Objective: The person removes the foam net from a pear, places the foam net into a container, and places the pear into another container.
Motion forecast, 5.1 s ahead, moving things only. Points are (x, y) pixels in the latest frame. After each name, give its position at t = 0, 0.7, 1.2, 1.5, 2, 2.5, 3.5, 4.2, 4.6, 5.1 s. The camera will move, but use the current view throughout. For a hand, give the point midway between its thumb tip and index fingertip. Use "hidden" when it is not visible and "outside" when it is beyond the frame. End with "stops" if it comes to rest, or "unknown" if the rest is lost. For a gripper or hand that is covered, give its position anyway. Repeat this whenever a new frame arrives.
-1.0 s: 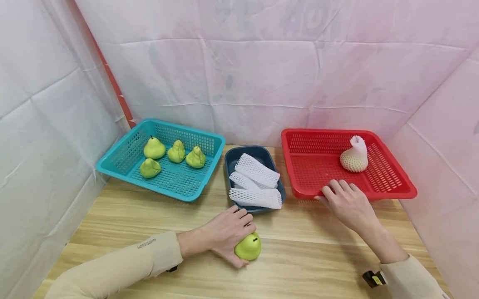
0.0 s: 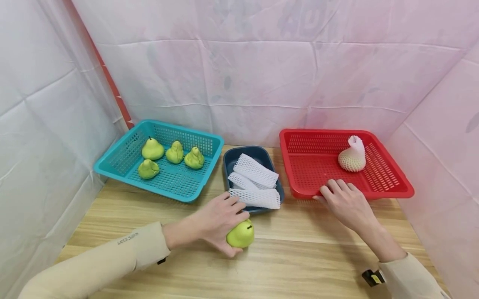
green pear: (241, 234) (223, 204) (206, 182) (194, 171) (180, 165) (176, 168) (169, 169) stops
left hand: (248, 239) (231, 207) (213, 184) (201, 172) (186, 165) (182, 168) (173, 168) (182, 162) (189, 179) (190, 198)

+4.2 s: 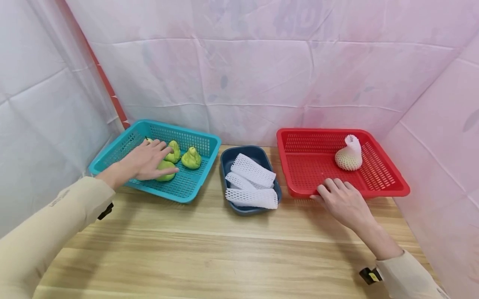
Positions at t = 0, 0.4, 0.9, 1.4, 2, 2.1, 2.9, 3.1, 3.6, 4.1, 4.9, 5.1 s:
green pear: (349, 158) (349, 158) (349, 158) (349, 158) (349, 158) (349, 158) (349, 158) (345, 158) (342, 157) stops
white foam net: (351, 153) (351, 153) (351, 153) (351, 153) (351, 153) (351, 153) (351, 153) (348, 152) (343, 151) (338, 151) stops
left hand: (179, 163) (186, 180) (187, 199) (188, 203) stops
right hand: (328, 195) (329, 195) (332, 187) (357, 166) (367, 153) (366, 152) (368, 156) (366, 158) (358, 156) (353, 158) stops

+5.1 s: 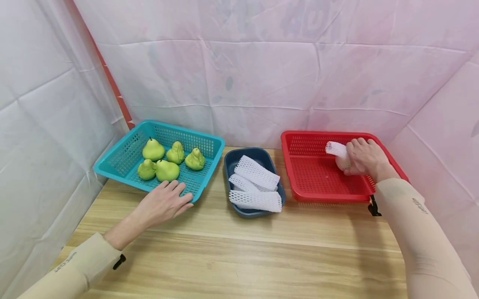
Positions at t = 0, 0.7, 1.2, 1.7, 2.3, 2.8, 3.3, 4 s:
green pear: (344, 161) (341, 159) (332, 157) (326, 159) (315, 165) (305, 173) (288, 199) (259, 238)
white foam net: (341, 153) (337, 150) (329, 150) (326, 153) (318, 160) (308, 169) (292, 196) (260, 234)
right hand: (359, 162) (355, 158) (347, 158) (343, 159) (332, 166) (321, 175) (298, 200) (268, 241)

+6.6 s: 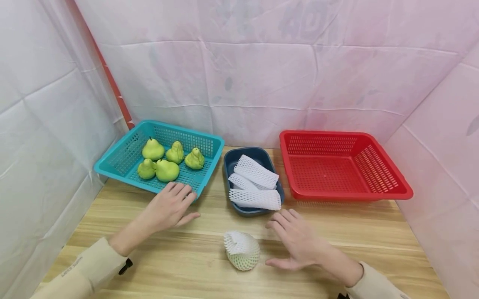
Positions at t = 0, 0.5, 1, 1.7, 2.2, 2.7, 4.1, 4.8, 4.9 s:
white foam net: (241, 248) (241, 248) (241, 248) (241, 247) (248, 253) (249, 251) (248, 241) (250, 224) (254, 217)
left hand: (202, 207) (224, 235) (239, 247) (250, 257) (257, 262) (256, 261) (251, 249) (249, 228) (249, 221)
right hand: (274, 247) (308, 207) (326, 192) stops

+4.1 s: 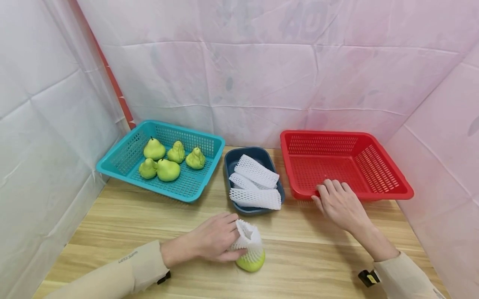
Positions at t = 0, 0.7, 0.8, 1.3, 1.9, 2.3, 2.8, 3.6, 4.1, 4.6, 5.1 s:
white foam net: (249, 240) (250, 223) (254, 216) (257, 224) (261, 197) (263, 184) (267, 174) (256, 178) stops
left hand: (252, 248) (249, 227) (250, 220) (252, 227) (250, 199) (256, 179) (259, 163) (258, 182) (259, 204) (254, 252) (254, 261)

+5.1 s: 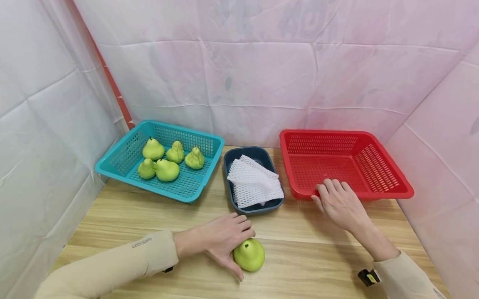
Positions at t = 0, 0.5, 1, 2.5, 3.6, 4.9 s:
green pear: (249, 255) (250, 256) (247, 254) (217, 198) (190, 168) hidden
left hand: (254, 262) (256, 262) (254, 258) (224, 201) (197, 167) unknown

